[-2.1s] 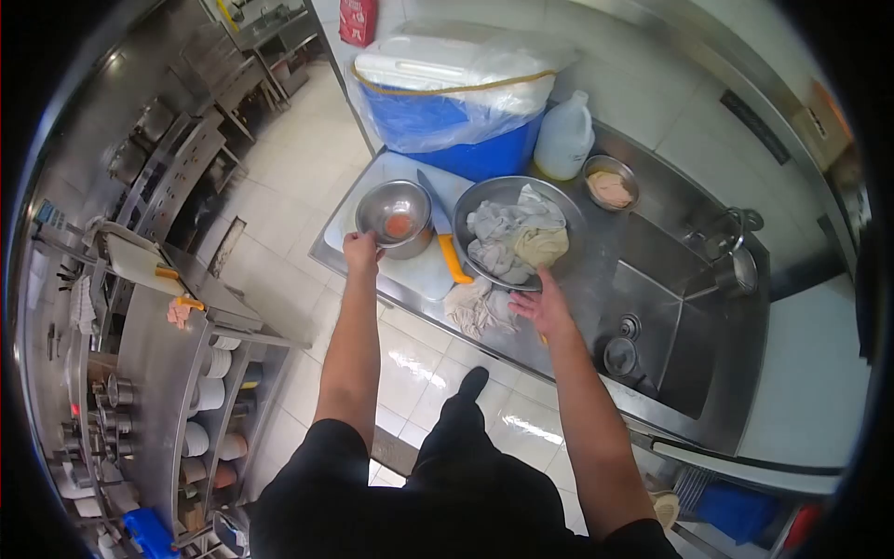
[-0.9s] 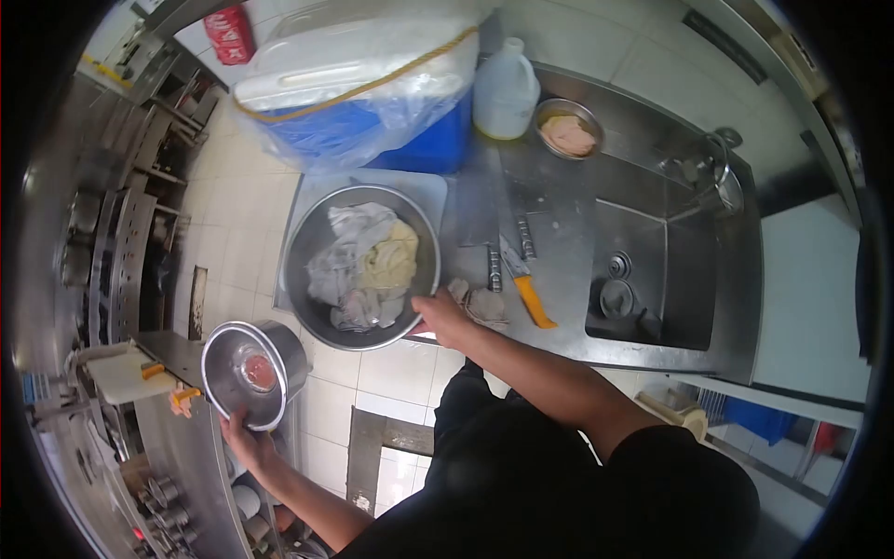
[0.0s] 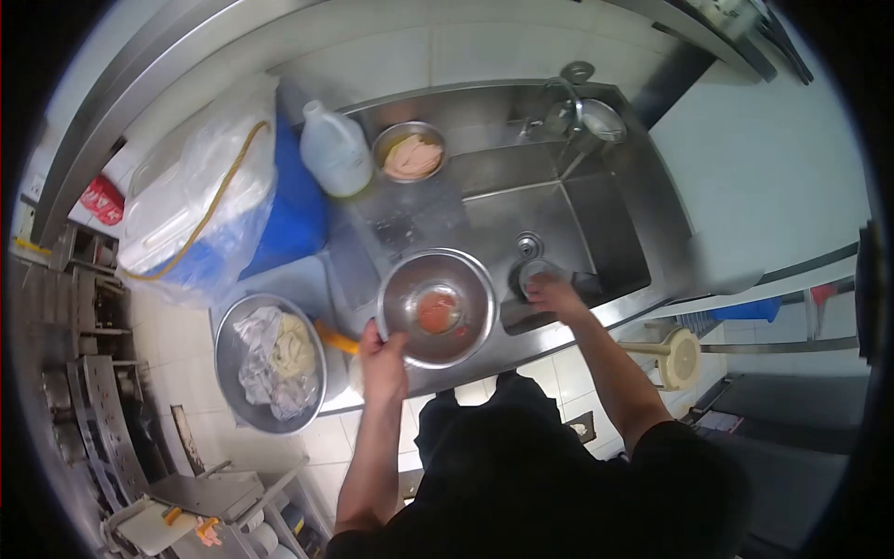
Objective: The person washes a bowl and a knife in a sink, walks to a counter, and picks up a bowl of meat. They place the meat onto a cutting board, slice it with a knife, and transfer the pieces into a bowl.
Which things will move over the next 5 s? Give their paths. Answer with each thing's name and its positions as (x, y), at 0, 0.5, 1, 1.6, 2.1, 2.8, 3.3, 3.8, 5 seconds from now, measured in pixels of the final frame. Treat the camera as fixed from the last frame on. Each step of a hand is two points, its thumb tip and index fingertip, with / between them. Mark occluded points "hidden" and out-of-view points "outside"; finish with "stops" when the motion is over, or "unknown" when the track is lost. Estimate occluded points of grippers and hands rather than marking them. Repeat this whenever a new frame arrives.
small steel bowl with red residue: (436, 307) (509, 235) (503, 261) stops
steel cleaver with patterned handle: (401, 231) (401, 231) (401, 231) (398, 230) (497, 224) (560, 194) (572, 197) (563, 203) (575, 224)
gray scouring sponge: (588, 284) (588, 284) (588, 284) (588, 284) (584, 281) (561, 214) (536, 228) (541, 231) (553, 221)
left hand: (404, 334)/(397, 314) (502, 255)/(495, 249) (510, 274)/(502, 279) (412, 265)/(395, 270) (506, 265)/(488, 255) (566, 220)/(560, 217) (572, 236)/(568, 230) (568, 253)/(558, 232) (592, 258)/(587, 260)
right hand: (539, 283)/(533, 279) (551, 153)/(553, 126) (533, 179)/(534, 164) (597, 124)/(596, 125) (596, 271)/(599, 266) (581, 204)/(581, 190) (562, 212)/(561, 203) (553, 213)/(552, 218) (575, 216)/(575, 212)

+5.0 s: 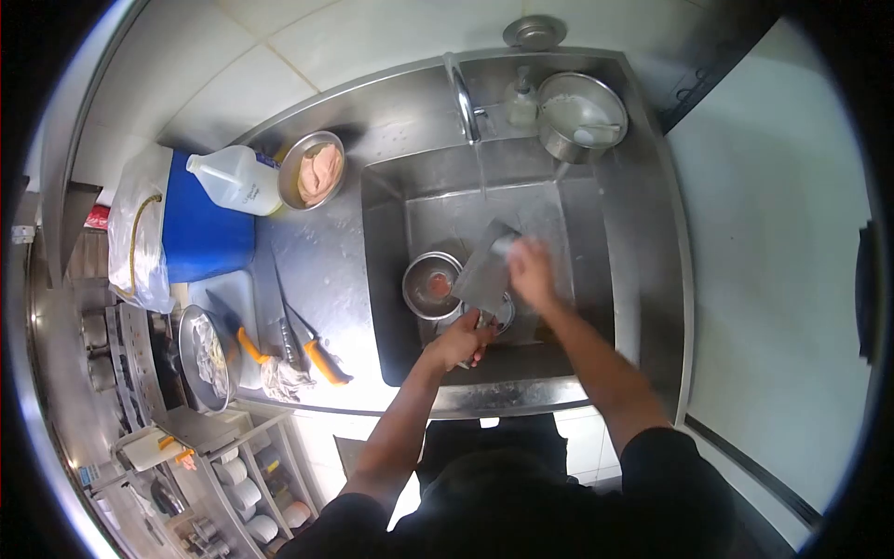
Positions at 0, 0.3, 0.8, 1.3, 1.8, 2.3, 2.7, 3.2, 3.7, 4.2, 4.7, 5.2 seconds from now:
steel cleaver with patterned handle: (486, 277) (486, 214) (486, 177) (503, 237) (488, 217) (467, 243) (323, 276) (329, 268) stops
steel cleaver with patterned handle: (275, 307) (275, 307) (275, 307) (275, 307) (275, 307) (275, 307) (275, 307) (275, 307) (263, 296) (425, 246) (468, 261) (462, 255)
gray scouring sponge: (506, 246) (524, 252) (568, 250) (557, 98) (576, 103) hidden hidden hidden (650, 77) (403, 286) (479, 243) (481, 217)
left hand: (496, 332)/(494, 328) (491, 237)/(500, 247) (494, 190)/(496, 195) (503, 252)/(508, 260) (472, 250)/(491, 273) (478, 319)/(469, 323) (353, 305)/(357, 310) (295, 323)/(290, 332) (282, 339)/(275, 336) (396, 343)/(388, 331) (450, 324)/(445, 297) (440, 312)/(450, 297)
right hand: (510, 255)/(514, 249) (531, 245)/(536, 251) (578, 242)/(580, 241) (556, 98)/(566, 87) (573, 101)/(586, 95) (568, 109)/(560, 93) (573, 99)/(570, 91) (559, 101)/(566, 92) (631, 99)/(628, 96) (405, 307)/(392, 284) (483, 251)/(480, 239) (482, 234)/(482, 215)

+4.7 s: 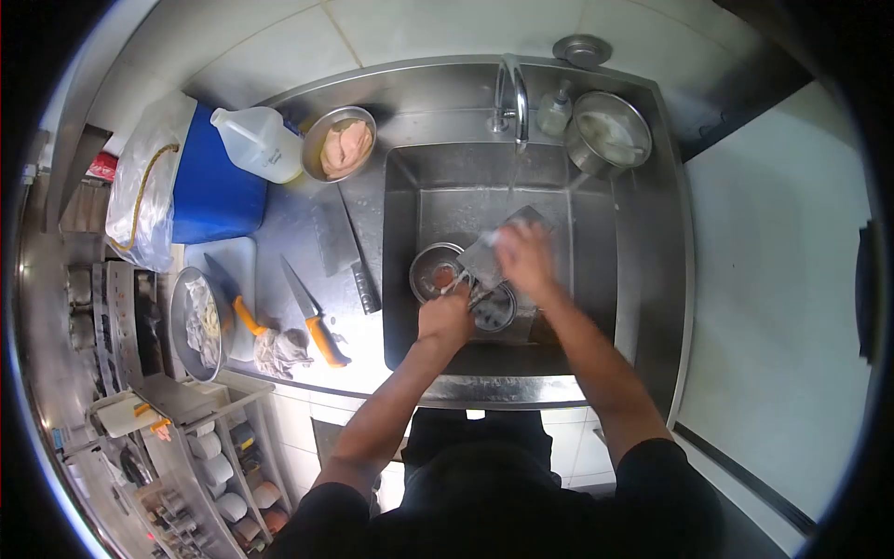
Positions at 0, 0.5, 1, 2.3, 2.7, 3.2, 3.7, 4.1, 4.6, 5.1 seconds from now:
steel cleaver with patterned handle: (489, 254) (486, 247) (499, 239) (491, 220) (510, 172) (504, 195) (395, 250) (328, 238) (345, 236) (345, 239)
orange-handled knife: (313, 319) (313, 319) (313, 319) (313, 319) (313, 319) (313, 319) (313, 319) (301, 321) (274, 348) (457, 264)
gray scouring sponge: (497, 239) (502, 214) (478, 255) (600, 132) (600, 132) (600, 132) (600, 132) (600, 132) (600, 132) (592, 124)
left hand: (464, 314)/(462, 287) (461, 300)/(470, 287) (464, 296)/(459, 320) (476, 287)/(466, 268) (506, 232)/(495, 232) (509, 284)/(500, 288) (418, 361)/(413, 353) (317, 340)/(301, 344) (292, 368)/(289, 360) (463, 277)/(464, 261)
right hand: (505, 246)/(504, 235) (506, 230)/(509, 212) (496, 259)/(490, 248) (507, 179)/(505, 176) (517, 166)/(519, 150) (502, 195)/(500, 194) (403, 298)/(407, 276) (333, 267)/(335, 273) (339, 263)/(350, 259) (597, 134)/(601, 118)

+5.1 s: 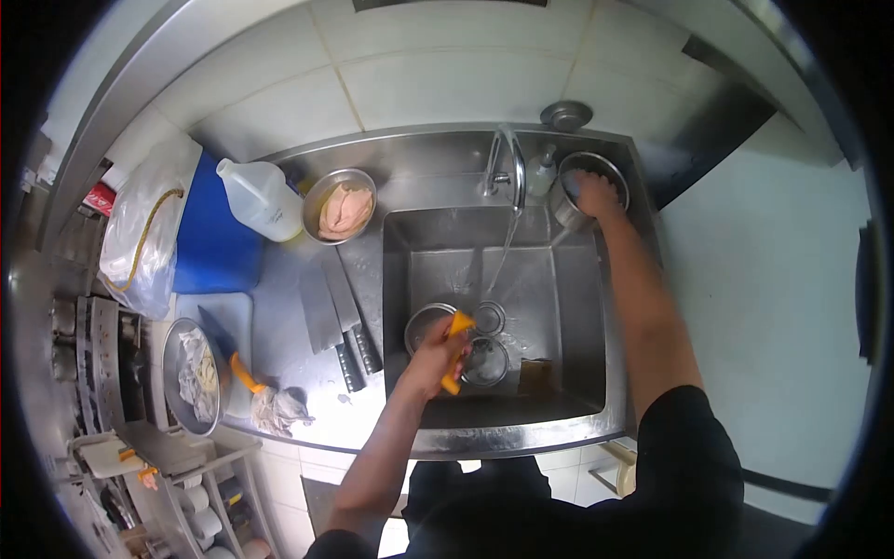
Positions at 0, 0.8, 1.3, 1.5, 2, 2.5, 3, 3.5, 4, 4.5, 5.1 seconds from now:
orange-handled knife: (461, 323) (497, 315) (474, 316) (472, 318) (470, 272) (487, 274) (495, 295) (493, 290) (424, 300) (316, 337) (328, 348)
gray scouring sponge: (574, 183) (542, 241) (506, 280) (555, 247) (584, 188) (584, 188) (584, 188) (584, 188) (584, 188) (584, 188) hidden
left hand: (467, 335)/(465, 320) (499, 334)/(499, 318) (470, 339)/(458, 327) (466, 344)/(455, 330) (469, 299)/(453, 293) (490, 283)/(482, 289) (496, 279)/(498, 291) (500, 286)/(501, 299) (435, 303)/(434, 311) (338, 357)/(316, 343) (344, 372)/(326, 371)
right hand: (579, 193)/(582, 176) (550, 250)/(550, 238) (520, 287)/(514, 274) (565, 260)/(562, 242) (522, 253)/(528, 248) (495, 228)/(498, 238) (506, 235)/(497, 235) (515, 194)/(513, 187) (522, 202)/(523, 204) (365, 356)/(370, 341) (346, 350)/(354, 340)

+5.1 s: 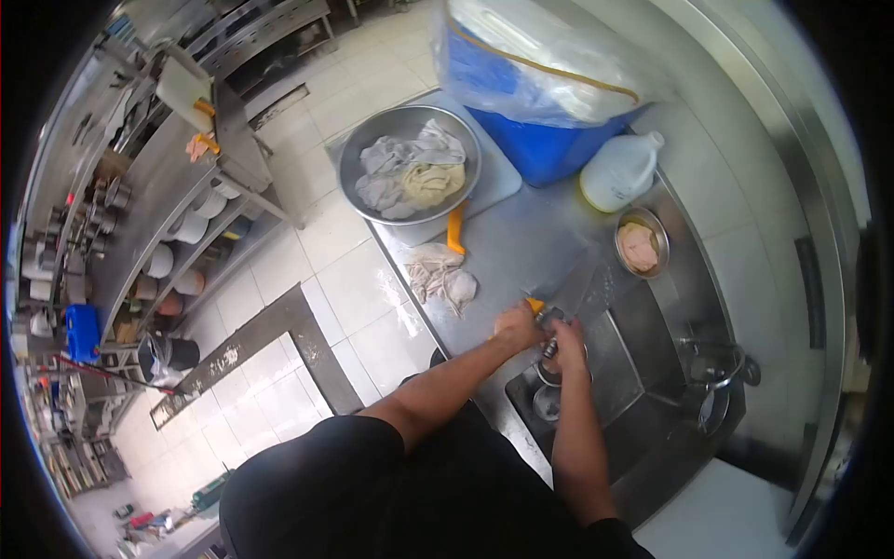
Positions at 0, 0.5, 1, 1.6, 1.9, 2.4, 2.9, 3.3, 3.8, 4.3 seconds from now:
steel cleaver with patterned handle: (555, 291) (485, 335) (281, 351) hidden hidden hidden hidden hidden hidden (133, 481)
steel cleaver with patterned handle: (581, 293) (574, 310) (358, 311) (242, 292) (212, 287) (182, 281) (190, 324) (174, 359) (124, 412) (121, 404)
orange-handled knife: (539, 299) (435, 359) (277, 380) (271, 417) (255, 428) (228, 446) (203, 453) (151, 463) (140, 476) (133, 484)
left hand: (543, 334)/(525, 313) (428, 402)/(435, 386) (294, 395)/(299, 392) (279, 419)/(284, 423) (290, 448)/(298, 450) (228, 442)/(234, 445) (203, 450)/(207, 452) (150, 462)/(153, 465) (156, 468)/(161, 469) (132, 481)/(133, 482)
right hand: (552, 319)/(558, 318) (561, 360)/(559, 369) (379, 352)/(396, 351) (349, 314)/(358, 305) (301, 294)/(311, 288) (186, 283)/(190, 279) (186, 321)/(185, 319) (166, 351)/(169, 349) (121, 409)/(122, 404) (120, 405)/(121, 405)

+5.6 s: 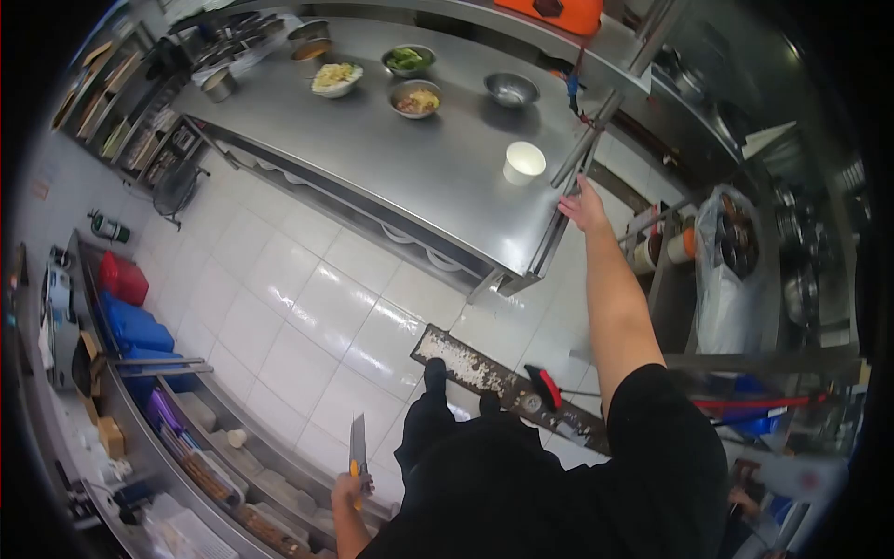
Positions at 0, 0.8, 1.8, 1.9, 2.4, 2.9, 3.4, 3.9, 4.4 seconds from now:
steel cleaver with patterned handle: (360, 444) (558, 264) (566, 228) stops
orange-handled knife: (355, 460) (523, 275) (542, 261) (551, 274) (615, 222) (586, 169) (589, 166) stops
left hand: (371, 478)/(369, 479) (541, 302)/(540, 303) (568, 269)/(558, 283) (569, 291)/(556, 290) (566, 253)/(568, 214) (566, 216)/(572, 212) (554, 223)/(563, 204) (558, 245)/(562, 206) (489, 164)/(486, 161)
right hand: (577, 179)/(575, 186) (573, 356)/(568, 357) (589, 311)/(578, 313) (598, 296)/(582, 297) (616, 222)/(611, 232) (602, 155)/(603, 164) (611, 304)/(610, 311) (596, 361)/(593, 366) (589, 373)/(585, 376)

